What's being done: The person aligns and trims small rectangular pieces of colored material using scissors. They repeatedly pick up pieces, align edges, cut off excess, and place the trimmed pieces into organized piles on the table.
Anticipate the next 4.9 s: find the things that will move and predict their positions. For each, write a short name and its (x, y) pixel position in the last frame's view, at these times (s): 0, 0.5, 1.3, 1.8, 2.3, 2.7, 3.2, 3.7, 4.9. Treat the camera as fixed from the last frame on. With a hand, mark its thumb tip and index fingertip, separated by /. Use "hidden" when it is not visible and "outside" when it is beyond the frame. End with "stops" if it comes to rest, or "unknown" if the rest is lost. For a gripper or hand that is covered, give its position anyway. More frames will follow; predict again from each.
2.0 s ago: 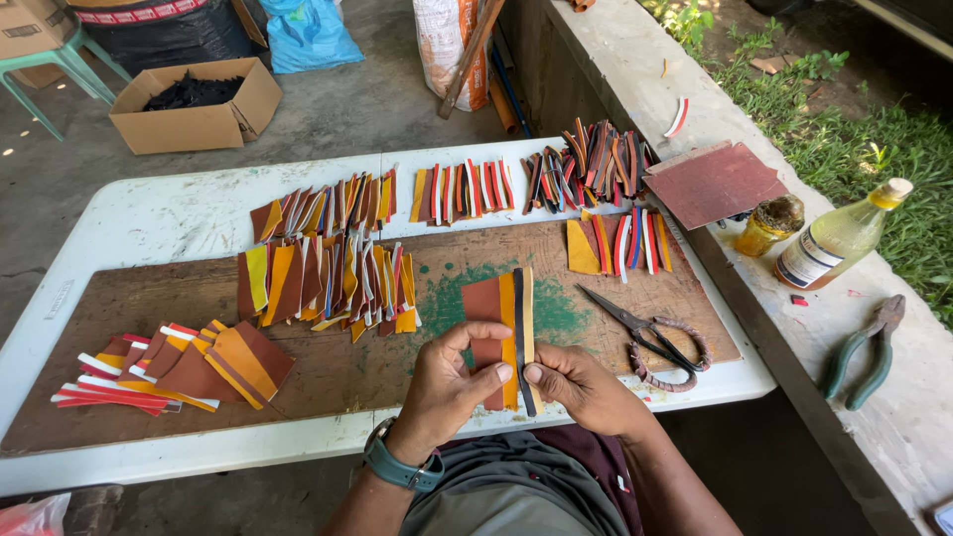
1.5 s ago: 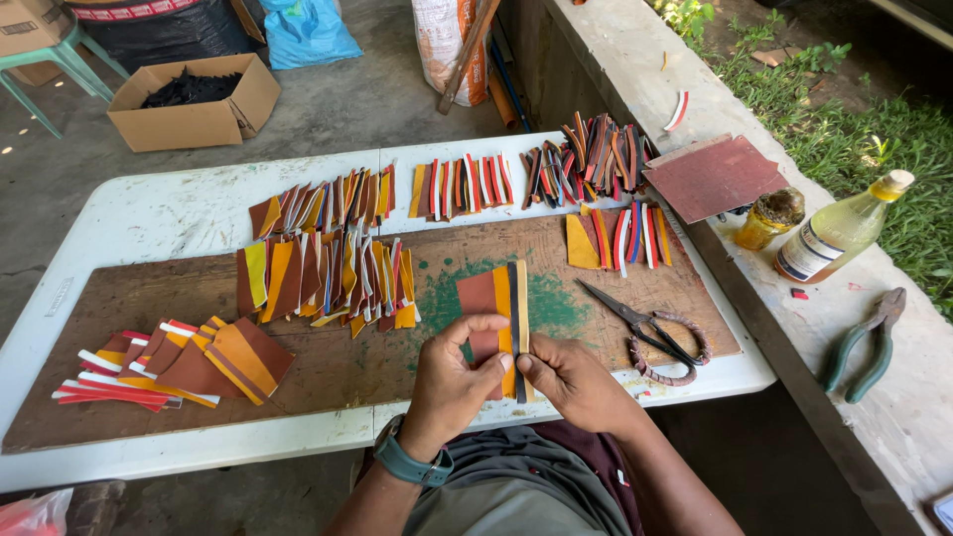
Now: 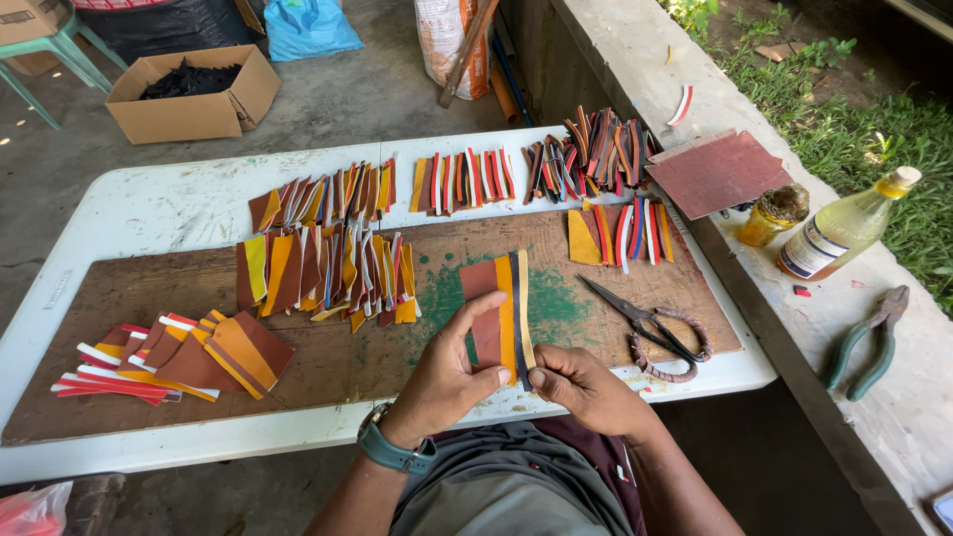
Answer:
brown panel with yellow, black and cream stripes: (499, 316) (497, 315) (498, 315) (499, 305) (496, 310) (510, 320) (512, 327) (526, 359) (546, 392)
left hand: (506, 372)/(503, 295) (508, 370)/(503, 294) (509, 371)/(504, 295) (508, 352)/(465, 282) (509, 365)/(509, 334) (509, 365)/(508, 343) (519, 356)/(520, 342) (531, 352)/(535, 339) (533, 335)/(545, 342)
right hand: (532, 376)/(546, 390) (526, 374)/(542, 388) (531, 375)/(543, 391) (523, 366)/(531, 375) (523, 370)/(528, 372) (532, 360)/(522, 368) (535, 368)/(539, 377) (547, 347)/(550, 351) (562, 346)/(563, 347)

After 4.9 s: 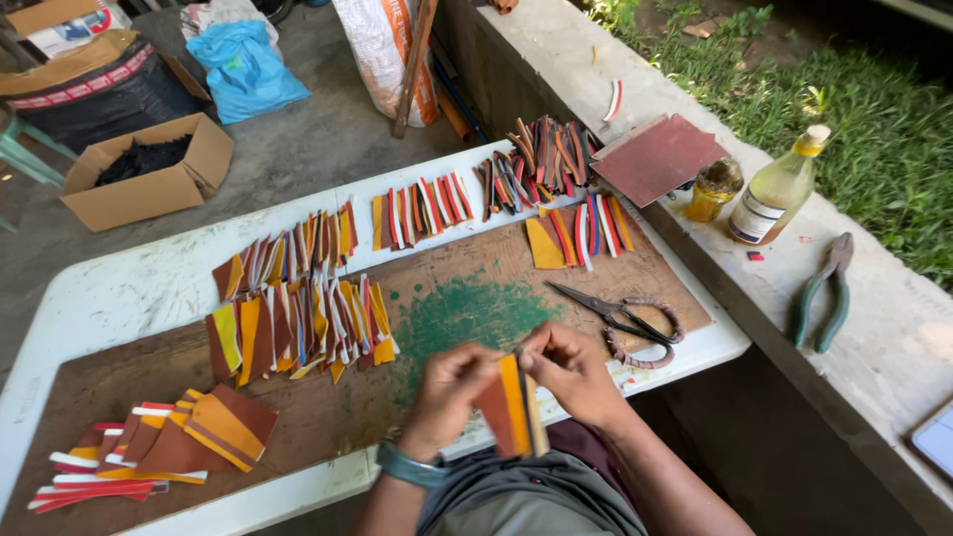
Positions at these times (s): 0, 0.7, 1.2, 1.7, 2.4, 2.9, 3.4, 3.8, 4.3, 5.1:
scissors with wrapped handles: (614, 314) (619, 325) (560, 387) (558, 387) (554, 389) (553, 387) (624, 314) (593, 313) (614, 312) (614, 312)
brown panel with yellow, black and cream stripes: (512, 404) (485, 367) (488, 374) (491, 376) (492, 378) (493, 376) (437, 409) (437, 420) (383, 367) (248, 419)
left hand: (488, 350)/(503, 354) (495, 341)/(495, 335) (503, 323)/(504, 322) (505, 331)/(505, 330) (503, 331)/(501, 334) (501, 333)/(501, 337) (400, 305)/(514, 306) (408, 316)/(514, 326) (353, 410)/(387, 387) (236, 418)/(212, 395)
right hand: (522, 355)/(524, 356) (644, 353)/(642, 327) (537, 411)/(542, 410) (528, 401)/(533, 399) (524, 398)/(532, 410) (529, 400)/(536, 418) (632, 335)/(640, 320) (566, 324)/(576, 293) (435, 348)/(442, 349) (493, 373)/(497, 371)

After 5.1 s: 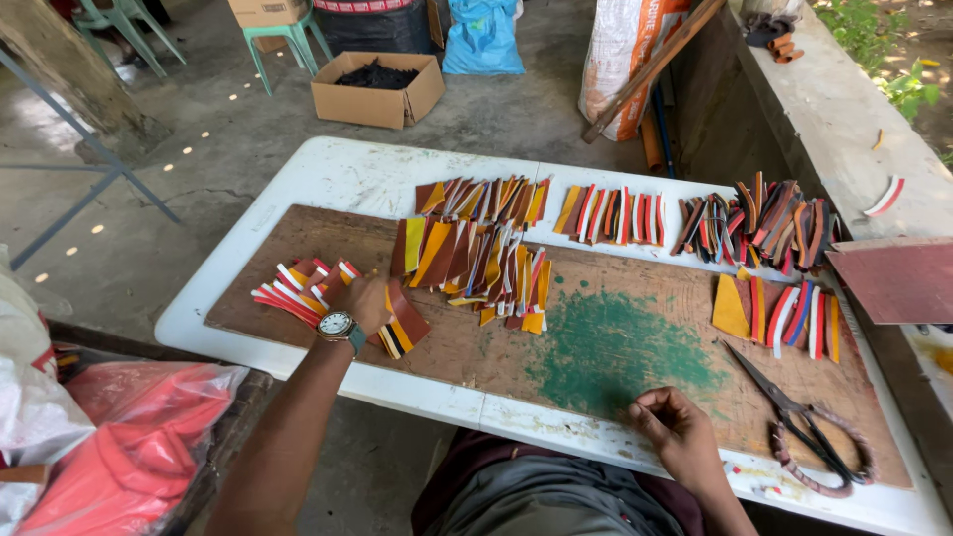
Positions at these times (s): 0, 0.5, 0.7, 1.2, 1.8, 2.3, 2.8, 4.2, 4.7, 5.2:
yellow and brown panel: (733, 307) (733, 307) (733, 307) (756, 302) (725, 307) (673, 363) (604, 396) (590, 378) stops
narrow red and yellow strip: (756, 310) (756, 310) (756, 310) hidden hidden (684, 365) (642, 404) (627, 389) stops
left hand: (388, 316)/(380, 287) (646, 310)/(639, 293) (785, 355)/(784, 330) (791, 326)/(765, 296) (720, 296)/(725, 292) (689, 366)/(695, 321) (616, 385)/(620, 355) (591, 352)/(604, 351) stops
right hand: (633, 411)/(636, 412) (811, 388)/(825, 368) (805, 385)/(800, 359) (804, 377)/(811, 339) (808, 376)/(814, 340) (706, 386)/(695, 374) (652, 398)/(649, 394) (637, 387)/(634, 379) stops

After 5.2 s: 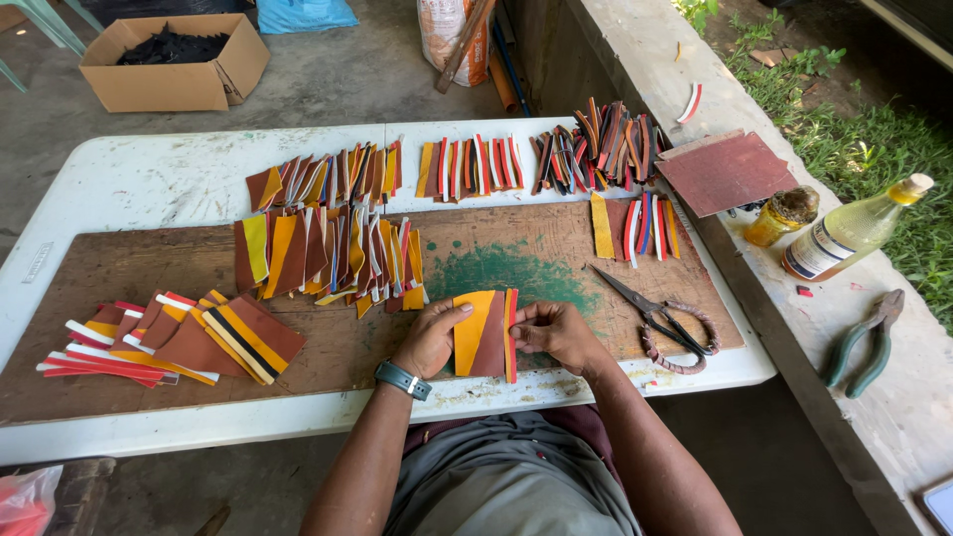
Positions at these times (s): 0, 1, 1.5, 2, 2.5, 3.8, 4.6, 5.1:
yellow and brown panel: (479, 333) (500, 353) (506, 356) (497, 380) (500, 376) (513, 380) (508, 327) (512, 332)
narrow red and yellow strip: (511, 335) (534, 354) (545, 357) (534, 379) (536, 376) (544, 380) (545, 325) (554, 339)
left hand: (467, 305)/(481, 304) (517, 347)/(517, 321) (526, 349)/(528, 328) (517, 354)/(516, 337) (519, 349)/(514, 337) (534, 338)/(530, 332) (526, 357)/(532, 337) (535, 357)/(539, 340)
right hand: (515, 331)/(513, 325) (538, 350)/(536, 338) (545, 353)/(545, 341) (532, 362)/(533, 352) (535, 355)/(532, 345) (548, 341)/(544, 335) (565, 325)/(557, 319) (554, 357)/(552, 359)

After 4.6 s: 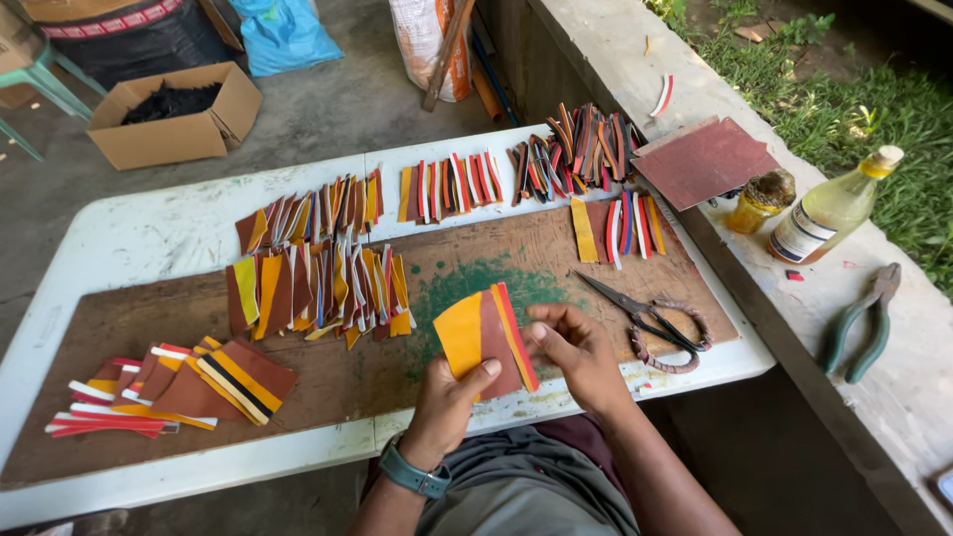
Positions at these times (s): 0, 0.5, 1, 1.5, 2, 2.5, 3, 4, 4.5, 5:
yellow and brown panel: (479, 344) (483, 348) (483, 345) (474, 334) (467, 324) (467, 325) (474, 333) (485, 360) (486, 373) (498, 335)
narrow red and yellow strip: (515, 338) (526, 351) (524, 349) (512, 336) (508, 325) (505, 326) (513, 336) (520, 360) (521, 373) (532, 345)
left hand: (498, 372)/(505, 351) (502, 371)/(507, 354) (500, 366)/(499, 355) (495, 355)/(489, 350) (494, 373)/(493, 342) (493, 369)/(484, 338) (492, 375)/(495, 359) (497, 355)/(492, 337) (501, 351)/(503, 339) (418, 318)/(470, 332)
right hand: (538, 336)/(532, 330) (530, 369)/(529, 371) (524, 367)/(525, 373) (518, 370)/(515, 370) (523, 376)/(518, 375) (519, 375)/(515, 376) (525, 369)/(522, 370) (526, 362)/(526, 370) (525, 334)/(520, 338) (542, 310)/(542, 305)

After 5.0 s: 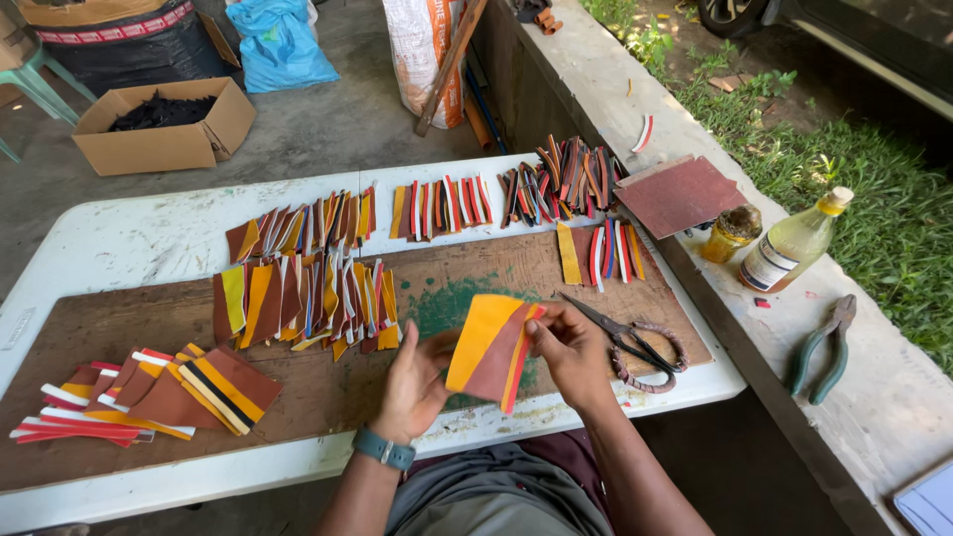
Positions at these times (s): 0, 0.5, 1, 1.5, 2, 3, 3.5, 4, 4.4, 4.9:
scissors with wrapped handles: (621, 335) (621, 335) (621, 335) (631, 351) (526, 417) (523, 421) (522, 422) (601, 349) (592, 334) (561, 330)
yellow and brown panel: (487, 348) (464, 389) (472, 393) (458, 378) (475, 389) (470, 409) (471, 408) (463, 399) (457, 391) (405, 364)
narrow red and yellow strip: (520, 359) (496, 374) (479, 378) (473, 331) (493, 342) (498, 360) (497, 360) (472, 351) (456, 351) (412, 330)
left hand: (409, 330)/(459, 345) (398, 335)/(489, 329) (457, 358)/(497, 347) (471, 346)/(474, 338) (493, 347)/(491, 352) (490, 357)/(487, 361) (489, 356)/(487, 360) (474, 359)/(479, 356) (457, 362)/(455, 348) (379, 352)/(365, 328)
right hand: (530, 325)/(531, 320) (508, 423)/(506, 416) (503, 425)/(499, 412) (650, 400)/(652, 371) (510, 430)/(509, 438) (504, 433)/(502, 439) (505, 433)/(504, 443) (605, 365)/(612, 354) (607, 354)/(614, 336) (445, 344)/(447, 344)

